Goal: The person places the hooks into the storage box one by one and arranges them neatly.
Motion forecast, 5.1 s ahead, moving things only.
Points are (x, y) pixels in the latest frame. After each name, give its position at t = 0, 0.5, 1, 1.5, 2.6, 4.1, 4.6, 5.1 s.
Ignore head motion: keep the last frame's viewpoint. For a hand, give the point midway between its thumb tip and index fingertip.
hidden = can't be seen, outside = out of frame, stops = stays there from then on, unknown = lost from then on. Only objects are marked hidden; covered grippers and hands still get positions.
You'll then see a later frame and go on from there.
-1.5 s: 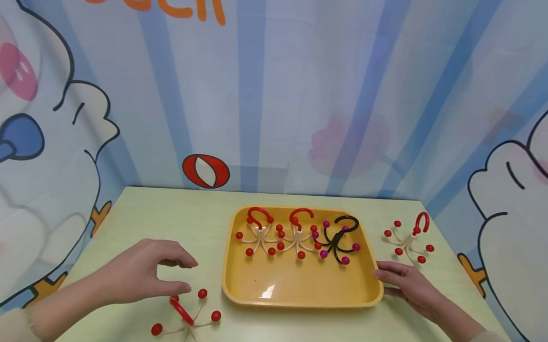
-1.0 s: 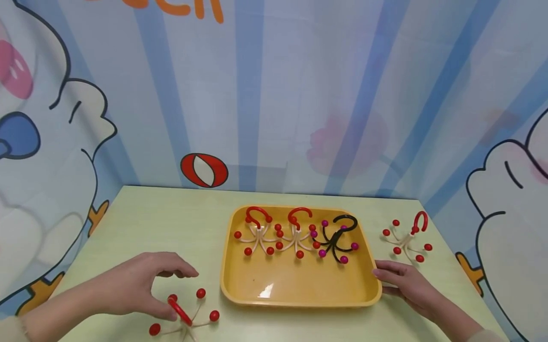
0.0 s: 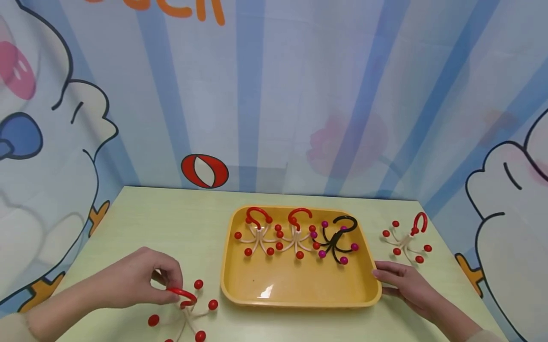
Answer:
cream claw hanger with red hook and red beads: (185, 312) (184, 280) (205, 257) (233, 253) (255, 265) (255, 272) stops
left hand: (187, 287) (185, 256) (203, 229) (235, 225) (259, 240) (257, 245) (238, 237) (228, 241)
right hand: (363, 261) (362, 261) (362, 261) (362, 261) (363, 260) (362, 260) (363, 258) (378, 244)

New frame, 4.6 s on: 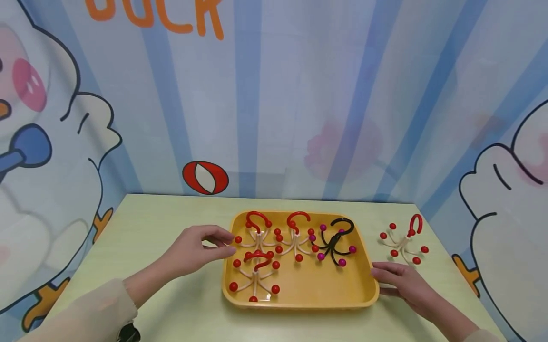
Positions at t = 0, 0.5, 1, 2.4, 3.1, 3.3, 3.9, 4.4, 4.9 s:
left hand: (239, 239) (228, 244) (229, 254) (230, 263) stops
right hand: (362, 260) (375, 245) (389, 207) (406, 214) (406, 217) (406, 217) (408, 219) (407, 219) (405, 213)

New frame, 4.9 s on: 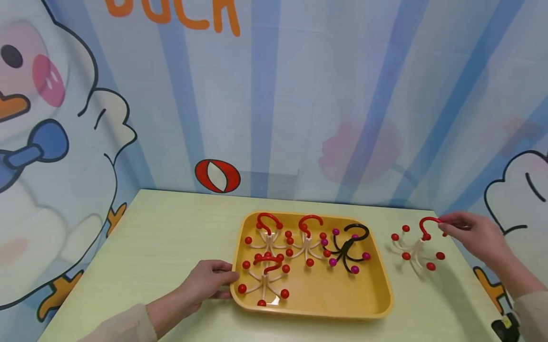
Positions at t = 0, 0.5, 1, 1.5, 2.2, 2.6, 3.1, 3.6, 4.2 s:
cream claw hanger with red hook and red beads: (419, 245) (418, 234) (406, 232) (387, 240) (349, 256) (330, 264) (320, 273) (315, 279) (313, 282)
right hand: (424, 220) (426, 207) (416, 202) (397, 208) (355, 225) (335, 234) (324, 244) (318, 251) (316, 256)

